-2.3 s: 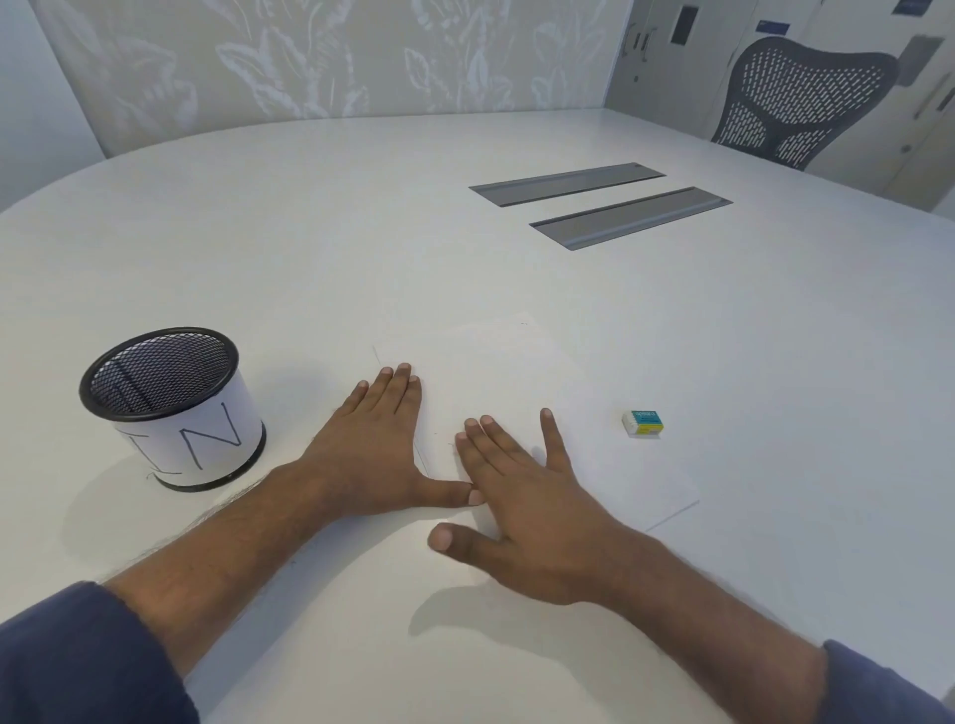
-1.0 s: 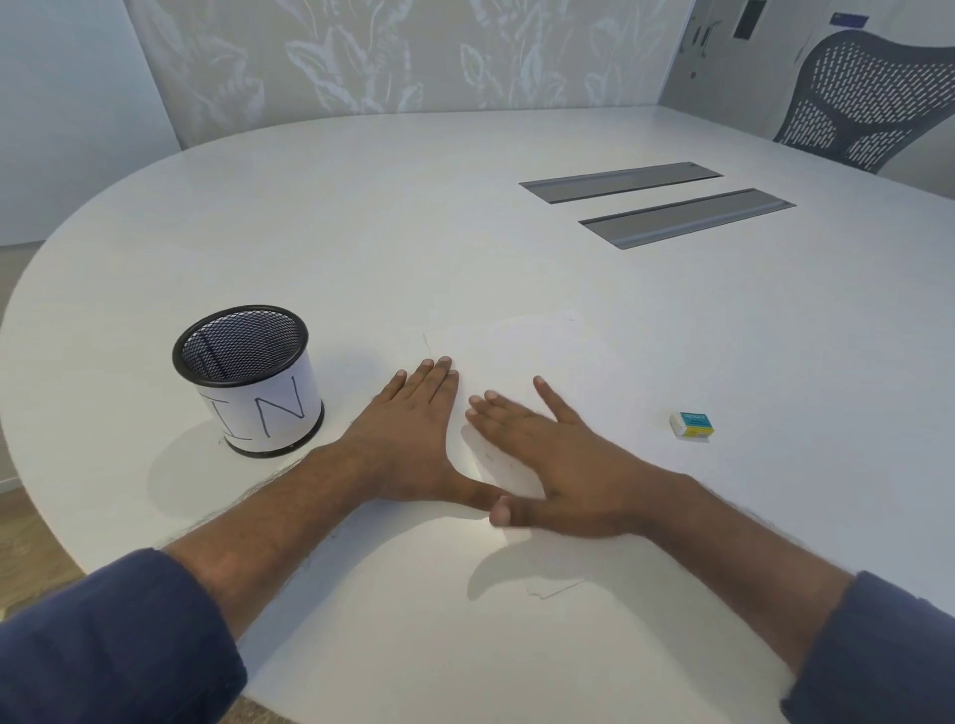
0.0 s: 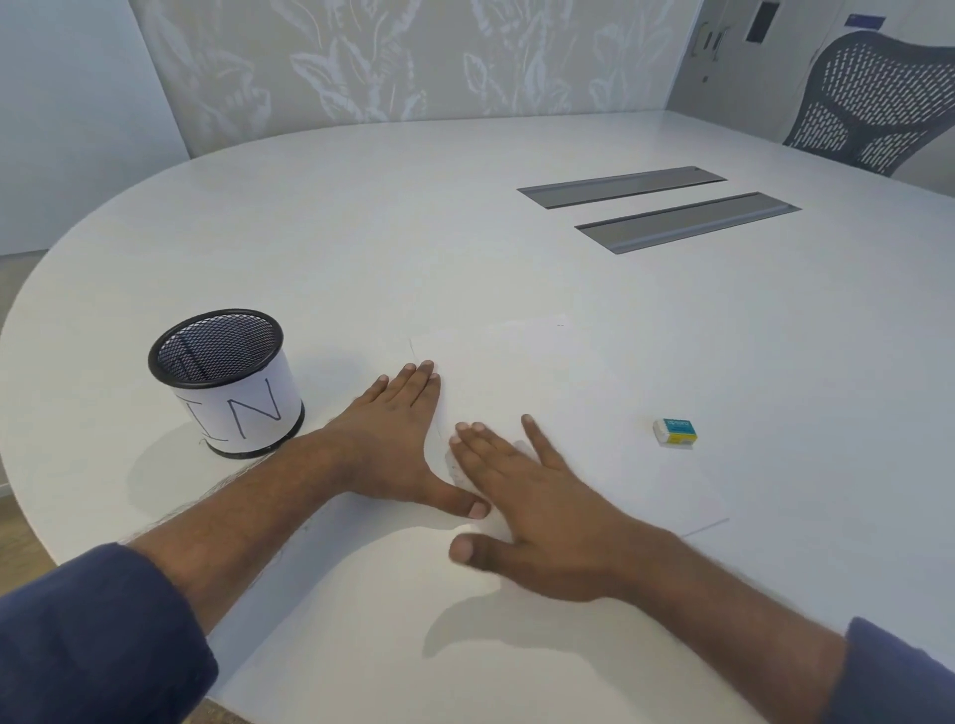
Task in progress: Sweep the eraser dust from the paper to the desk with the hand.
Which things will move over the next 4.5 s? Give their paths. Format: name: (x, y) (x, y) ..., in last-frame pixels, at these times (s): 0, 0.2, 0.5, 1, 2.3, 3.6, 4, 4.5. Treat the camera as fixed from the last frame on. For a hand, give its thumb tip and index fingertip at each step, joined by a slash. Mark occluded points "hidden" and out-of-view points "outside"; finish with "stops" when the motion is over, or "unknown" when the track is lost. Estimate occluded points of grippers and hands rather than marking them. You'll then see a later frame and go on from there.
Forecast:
right hand: (464, 533)/(471, 424) (534, 502)/(560, 402) (460, 559)/(468, 446) (457, 511)/(447, 441) (431, 506)/(418, 437) (491, 514)/(487, 427) (534, 472)/(555, 392) (548, 464)/(497, 428)

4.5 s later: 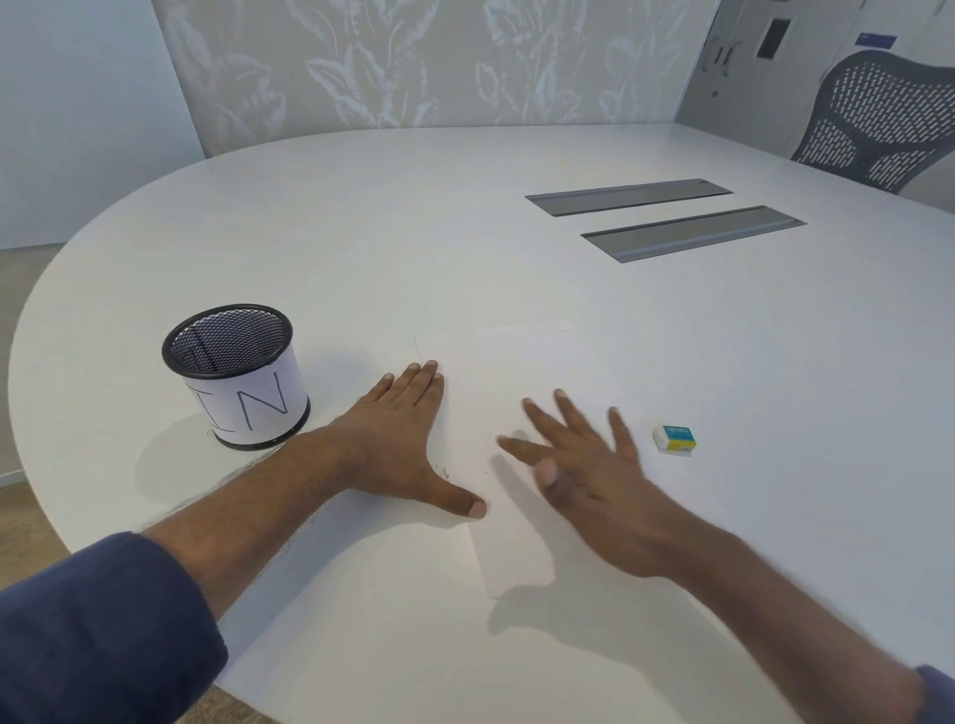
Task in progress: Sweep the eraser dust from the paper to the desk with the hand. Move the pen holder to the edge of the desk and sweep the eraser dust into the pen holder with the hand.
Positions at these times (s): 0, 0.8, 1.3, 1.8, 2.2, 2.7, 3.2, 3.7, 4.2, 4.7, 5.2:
black mesh pen holder with white label: (237, 376) (237, 376) (237, 376) (237, 376) (237, 376) (237, 376) (237, 376) (237, 376) (220, 384) outside (206, 699)
left hand: (483, 504)/(439, 369) (483, 504)/(439, 369) (476, 499)/(428, 354) (444, 522)/(406, 382) (447, 457)/(474, 412) (433, 432)/(459, 404) (383, 437)/(388, 389) (292, 412)/(128, 384) (281, 401)/(222, 337) outside (293, 710)/(210, 648)
right hand: (546, 463)/(498, 428) (498, 501)/(478, 432) (505, 505)/(489, 426) (484, 570)/(486, 456) (474, 610)/(465, 482) (472, 593)/(468, 470) (491, 584)/(487, 463) (503, 568)/(487, 443) (440, 571)/(467, 439) (405, 574)/(437, 446) (402, 591)/(413, 452)

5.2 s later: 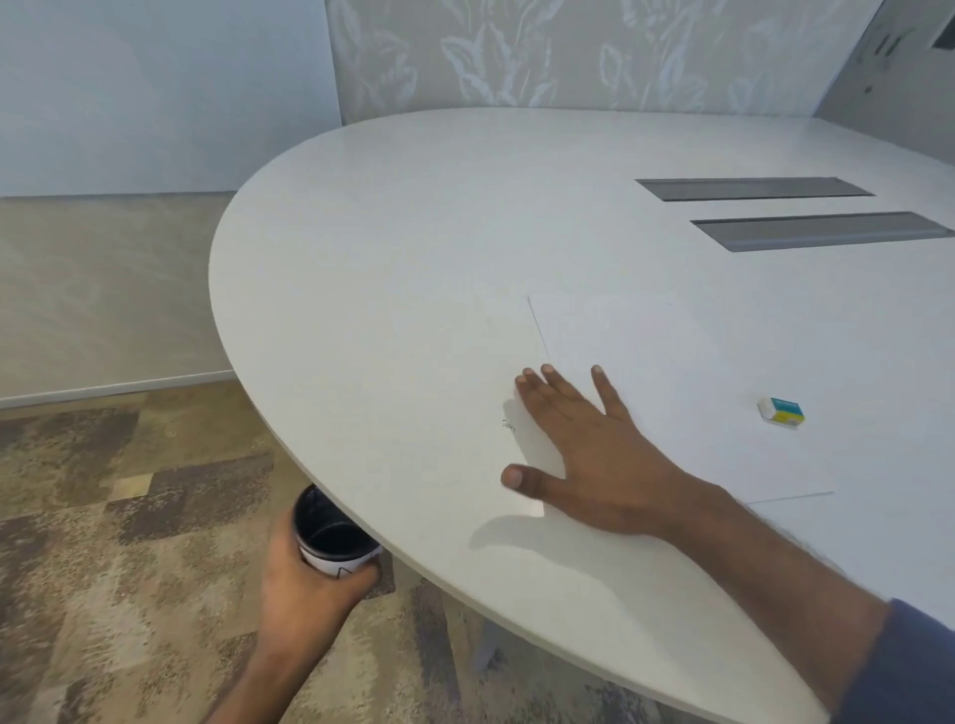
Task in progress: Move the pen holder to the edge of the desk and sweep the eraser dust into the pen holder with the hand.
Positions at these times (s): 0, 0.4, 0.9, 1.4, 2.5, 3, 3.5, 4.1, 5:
black mesh pen holder with white label: (334, 534) (352, 540) (356, 544) (364, 551) (362, 548) (360, 548) (361, 548) (360, 546) (369, 552)
left hand: (389, 568)/(341, 499) (405, 570)/(361, 498) (409, 580)/(365, 494) (417, 585)/(377, 509) (414, 586)/(371, 505) (408, 586)/(372, 503) (409, 588)/(370, 504) (404, 584)/(367, 508) (413, 587)/(372, 504)
right hand: (506, 471)/(518, 376) (447, 545)/(458, 419) (420, 574)/(461, 432) (410, 559)/(448, 425) (490, 526)/(522, 415) (499, 510)/(534, 407) (485, 524)/(510, 417) (459, 544)/(491, 418) (390, 608)/(427, 445)

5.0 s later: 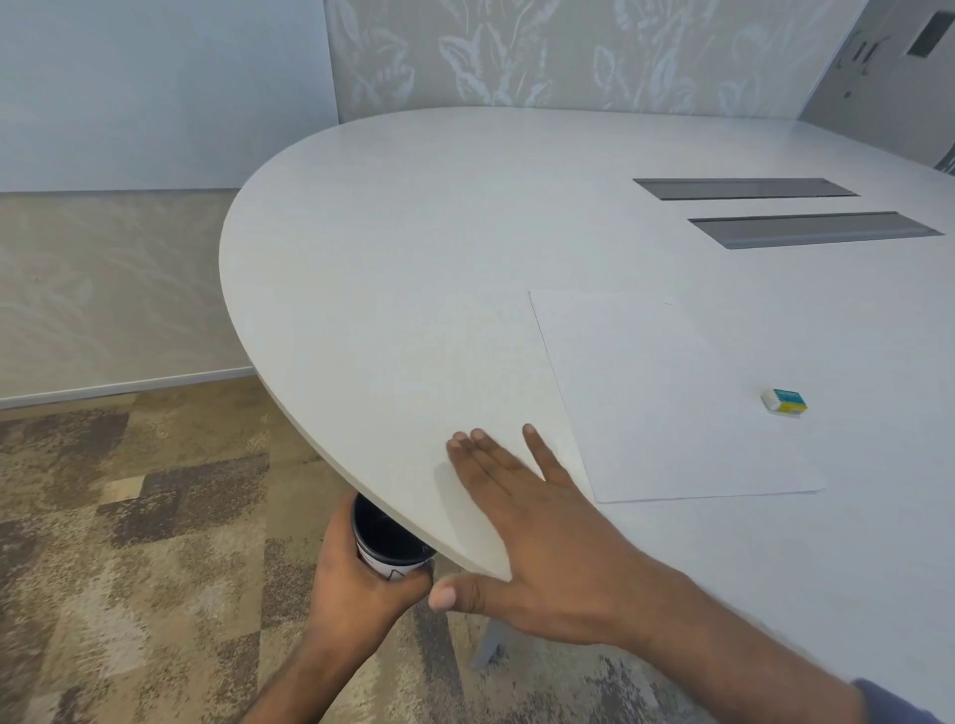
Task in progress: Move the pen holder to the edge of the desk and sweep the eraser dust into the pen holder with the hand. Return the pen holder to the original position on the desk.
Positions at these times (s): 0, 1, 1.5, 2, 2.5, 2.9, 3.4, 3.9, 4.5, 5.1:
black mesh pen holder with white label: (391, 542) (394, 545) (394, 550) (397, 557) (392, 552) (397, 565) (400, 569) (387, 556) (366, 556) (187, 514)
eraser dust: hidden hidden hidden (451, 500) (438, 515) (414, 520) hidden hidden hidden hidden
left hand: (438, 575)/(394, 495) (442, 586)/(397, 495) (434, 596)/(389, 501) (442, 597)/(390, 507) (436, 594)/(394, 503) (460, 610)/(394, 509) (452, 615)/(400, 519) (436, 597)/(392, 511) (434, 580)/(373, 494) (267, 577)/(205, 450)
right hand: (433, 589)/(455, 434) (427, 607)/(431, 450) (437, 643)/(424, 472) (427, 632)/(464, 452) (411, 647)/(429, 461) (427, 624)/(441, 450) (438, 567)/(463, 414) (403, 645)/(403, 461) (336, 675)/(345, 479) (346, 512)/(346, 404)

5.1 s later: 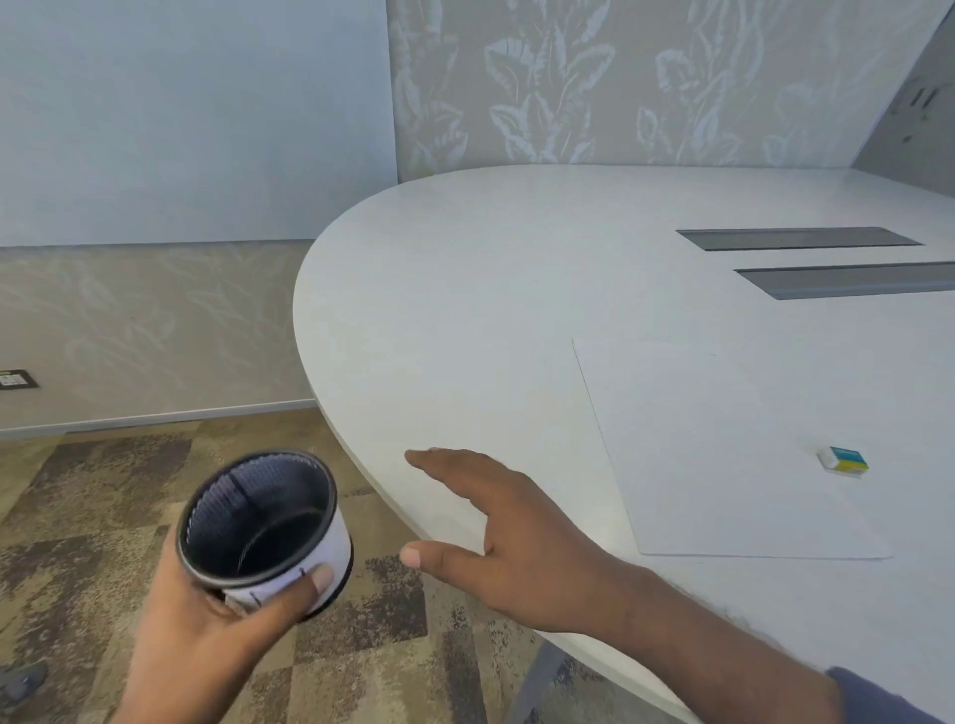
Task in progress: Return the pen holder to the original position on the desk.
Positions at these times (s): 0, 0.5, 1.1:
black mesh pen holder with white label: (267, 534) (472, 347) (535, 337)
left hand: (333, 598)/(282, 478) (507, 379)/(467, 296) (542, 353)/(522, 301)
right hand: (403, 543)/(406, 442) (500, 390)/(508, 334) (563, 351)/(556, 334)

